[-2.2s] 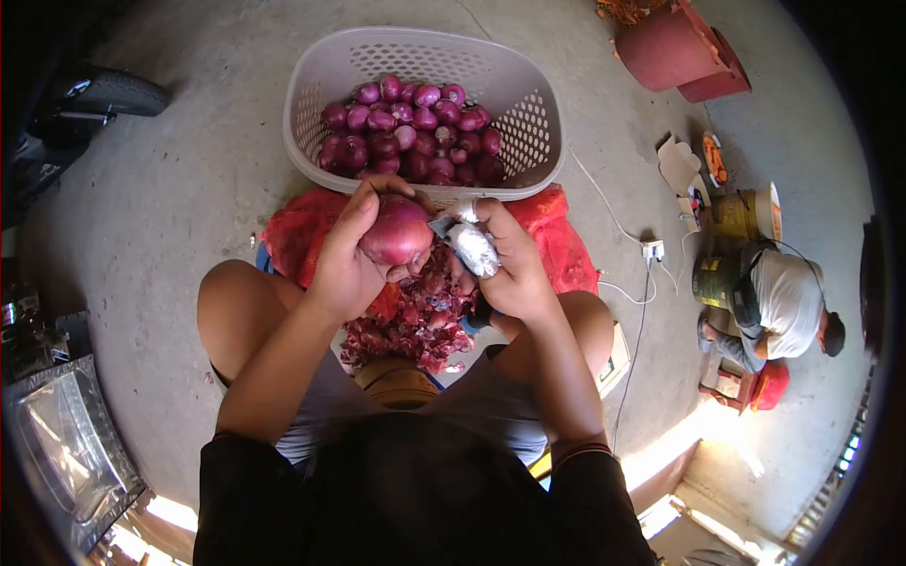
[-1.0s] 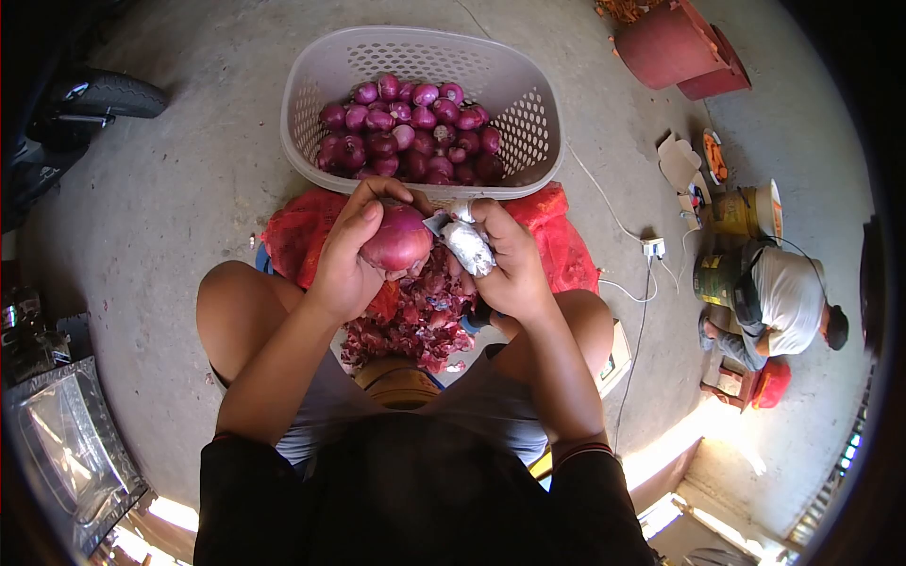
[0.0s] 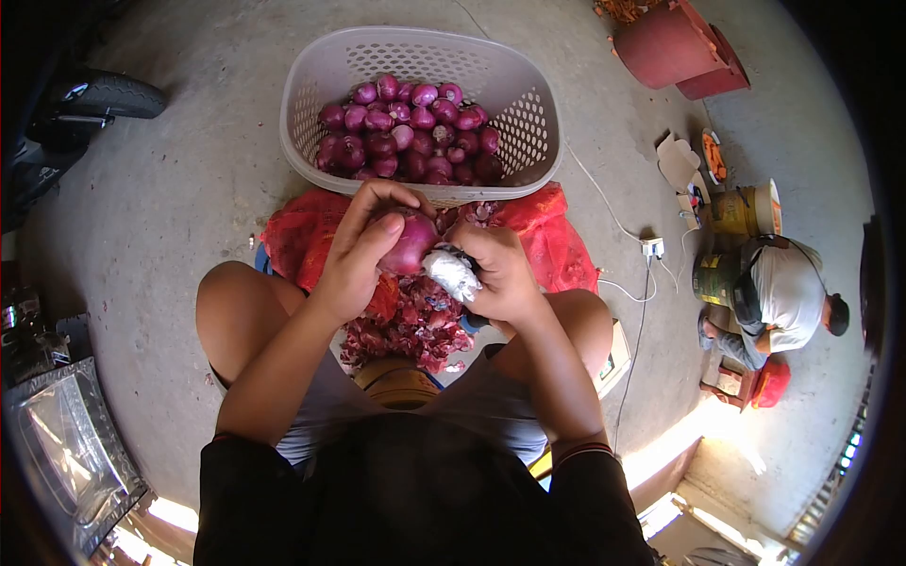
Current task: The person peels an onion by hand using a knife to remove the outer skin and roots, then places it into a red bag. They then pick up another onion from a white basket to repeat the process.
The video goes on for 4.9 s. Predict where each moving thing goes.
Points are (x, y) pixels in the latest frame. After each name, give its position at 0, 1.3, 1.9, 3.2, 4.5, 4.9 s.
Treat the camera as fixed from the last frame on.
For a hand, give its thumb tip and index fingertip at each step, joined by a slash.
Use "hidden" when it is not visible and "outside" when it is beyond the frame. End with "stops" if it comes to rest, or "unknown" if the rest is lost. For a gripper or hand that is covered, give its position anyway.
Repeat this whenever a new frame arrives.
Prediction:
blue-handled knife: (460, 255) (493, 239) (487, 240) (497, 240) (465, 244) (464, 246)
left hand: (392, 216)/(412, 202) (406, 221)/(406, 196) (413, 231)/(409, 201) (416, 237)/(413, 203) (400, 222)/(415, 205) (391, 220)/(411, 205)
right hand: (440, 273)/(447, 252) (436, 256)/(485, 190) (439, 263)/(466, 200) (448, 257)/(471, 207) (438, 264)/(446, 241) (439, 283)/(448, 262)

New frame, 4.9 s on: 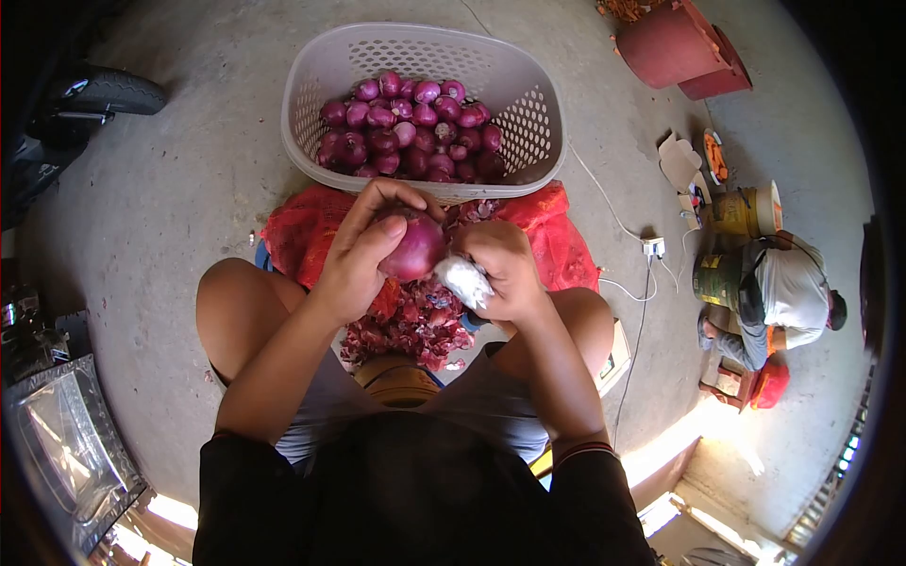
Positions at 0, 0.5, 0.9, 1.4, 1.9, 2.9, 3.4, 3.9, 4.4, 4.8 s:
red onion: (411, 245) (407, 243) (403, 233) (400, 234) (400, 239) (396, 217) (398, 223) (400, 227) (399, 221) (408, 231)
blue-handled knife: (469, 245) (467, 247) (463, 246) (458, 244) (458, 233) (458, 210) (446, 217) (454, 228) (479, 227) (474, 236)
left hand: (396, 218)/(416, 203) (393, 219)/(415, 201) (385, 208)/(408, 191) (369, 199)/(406, 191) (365, 209)/(404, 197) (383, 229)/(381, 168) (391, 235)/(390, 175) (394, 241)/(392, 179) (393, 236)/(388, 174) (426, 260)/(408, 192)
right hand: (443, 282)/(453, 261) (439, 269)/(450, 239) (441, 308)/(451, 277) (438, 266)/(455, 237) (435, 277)/(446, 255) (451, 230)/(472, 189) (446, 240)/(456, 203) (430, 257)/(461, 225) (448, 246)/(478, 202) (451, 258)/(469, 209)

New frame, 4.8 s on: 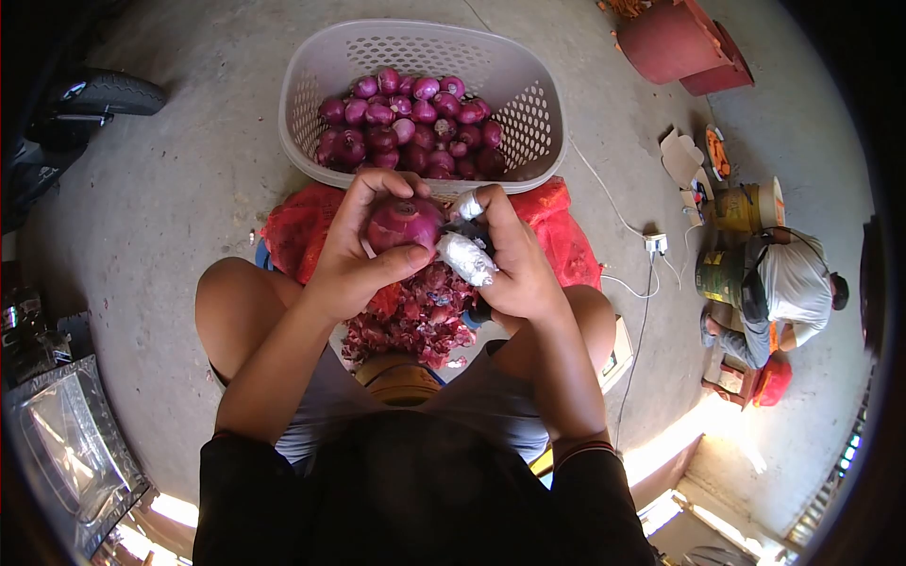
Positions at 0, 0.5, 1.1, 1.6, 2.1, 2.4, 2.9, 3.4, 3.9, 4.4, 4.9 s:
red onion: (405, 229) (399, 208) (394, 205) (385, 194) (385, 192) (379, 186) (390, 194) (403, 203) (410, 213) stops
blue-handled knife: (473, 233) (466, 215) (452, 220) (429, 226) (418, 223) (415, 222) (450, 219) (452, 223) (465, 212) (449, 218) (459, 210)
left hand: (423, 259)/(404, 190) (390, 208)/(388, 168) (408, 211)/(393, 174) (350, 179)/(365, 154) (334, 179)/(393, 163) (329, 173)/(389, 157) (340, 172)/(390, 161) (366, 177)/(407, 180) (374, 176)/(427, 204) (370, 173)/(424, 206) (373, 177)/(415, 185)
right hand: (450, 256)/(468, 207) (468, 250)/(477, 200) (454, 257)/(461, 208) (423, 255)/(435, 210) (413, 259)/(425, 209) (415, 260)/(428, 215) (452, 242)/(463, 194) (456, 246)/(469, 206) (464, 238)/(480, 194) (460, 245)/(456, 216) (464, 239)/(465, 211)

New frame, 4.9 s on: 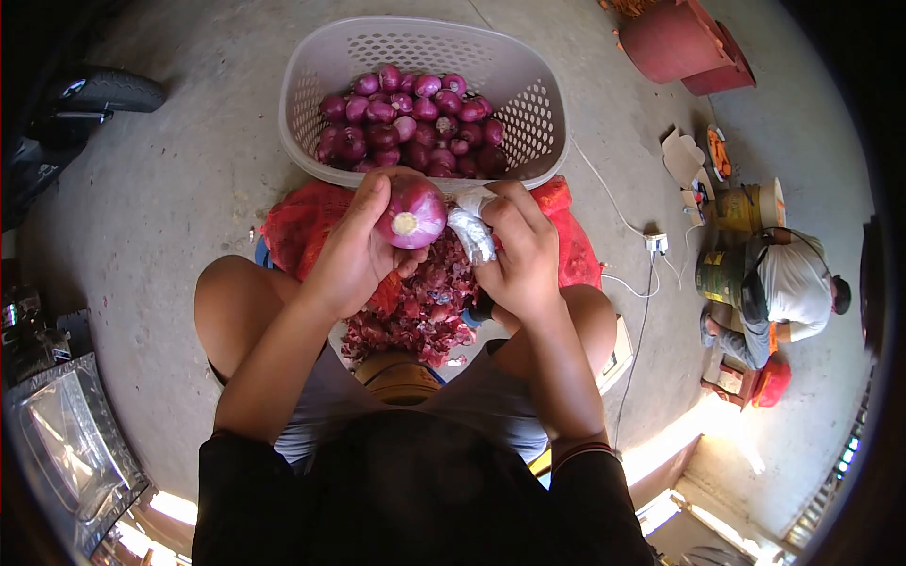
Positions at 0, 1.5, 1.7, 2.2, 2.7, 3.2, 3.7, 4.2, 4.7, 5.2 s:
red onion: (411, 211) (406, 204) (407, 207) (417, 232) (408, 202) (410, 211) (421, 224) (423, 228) (430, 231) (425, 223)
blue-handled knife: (462, 209) (477, 253) (464, 263) (459, 277) (449, 221) (460, 227) (472, 231) (471, 231) (484, 203) (479, 232)
left hand: (375, 175)/(417, 184) (387, 193)/(402, 167) (408, 205)/(412, 168) (439, 237)/(446, 222) (395, 184)/(415, 172) (407, 218)/(409, 162) (423, 231)/(433, 179) (426, 235)/(435, 184) (421, 246)/(436, 180) (417, 238)/(431, 174)
right hand: (467, 238)/(468, 210) (453, 241)/(486, 176) (451, 246)/(494, 168) (454, 267)/(463, 183) (458, 252)/(464, 195) (465, 263)/(468, 202) (477, 269)/(472, 211) (467, 259)/(460, 210) (485, 221)/(482, 181) (469, 260)/(478, 193)

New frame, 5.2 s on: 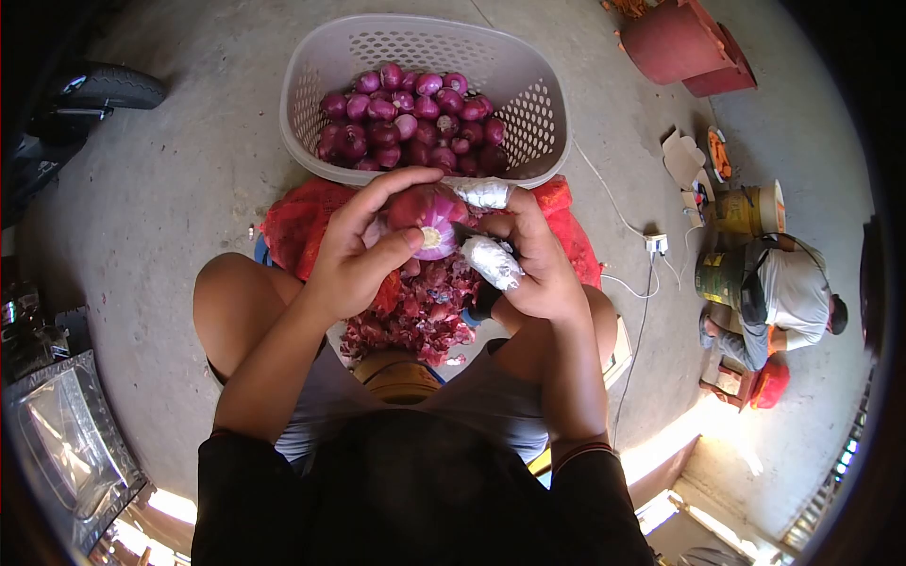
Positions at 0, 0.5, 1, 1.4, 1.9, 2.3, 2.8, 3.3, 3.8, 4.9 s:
red onion: (428, 221) (430, 226) (419, 215) (424, 226) (425, 227) (429, 220) (430, 214) (428, 202) stops
blue-handled knife: (481, 231) (486, 217) (479, 230) (476, 222) (477, 219) (480, 209) (507, 197) (477, 225) (480, 224) (480, 216)
left hand: (420, 236)/(434, 172) (414, 245)/(435, 180) (412, 239)/(426, 174) (436, 251)/(440, 189) (438, 252)/(433, 192) (439, 248)/(439, 191) (438, 248)/(433, 188) (436, 237)/(427, 179) (432, 238)/(439, 181) (432, 240)/(437, 180)
right hand: (471, 259)/(480, 192) (479, 236)/(474, 192) (471, 250)/(480, 186) (468, 251)/(469, 200) (467, 243)/(467, 202) (472, 230)/(475, 189) (500, 215)/(502, 171) (468, 252)/(488, 187) (474, 253)/(478, 201) (468, 240)/(480, 184)

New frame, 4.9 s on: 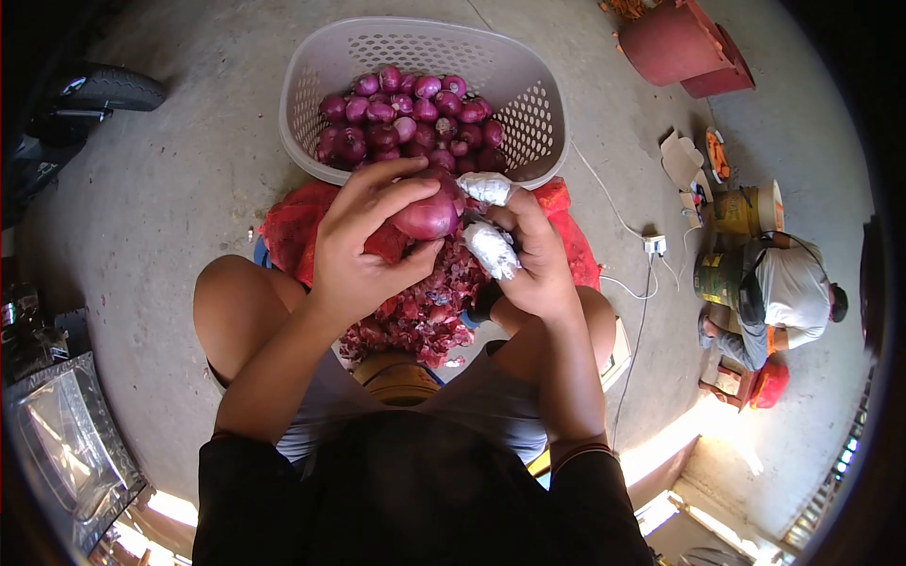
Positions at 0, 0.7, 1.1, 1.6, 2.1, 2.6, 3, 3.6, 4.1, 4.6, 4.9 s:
blue-handled knife: (478, 218) (477, 216) (481, 217) (477, 220) (477, 221) (503, 203) (466, 220) (481, 208) (481, 235) stops
left hand: (431, 242)/(436, 183) (432, 246)/(445, 194) (431, 242)/(439, 188) (428, 244)/(443, 190) (431, 247)/(445, 190) (425, 241)/(418, 179) (423, 239)/(420, 181) (429, 242)/(421, 187) (427, 242)/(405, 174) stops
right hand: (467, 242)/(479, 187) (463, 243)/(469, 196) (470, 244)/(483, 189) (462, 245)/(471, 197) (463, 245)/(471, 200) (479, 233)/(493, 183) (452, 247)/(472, 189) (467, 234)/(480, 186) (455, 257)/(485, 188) stops

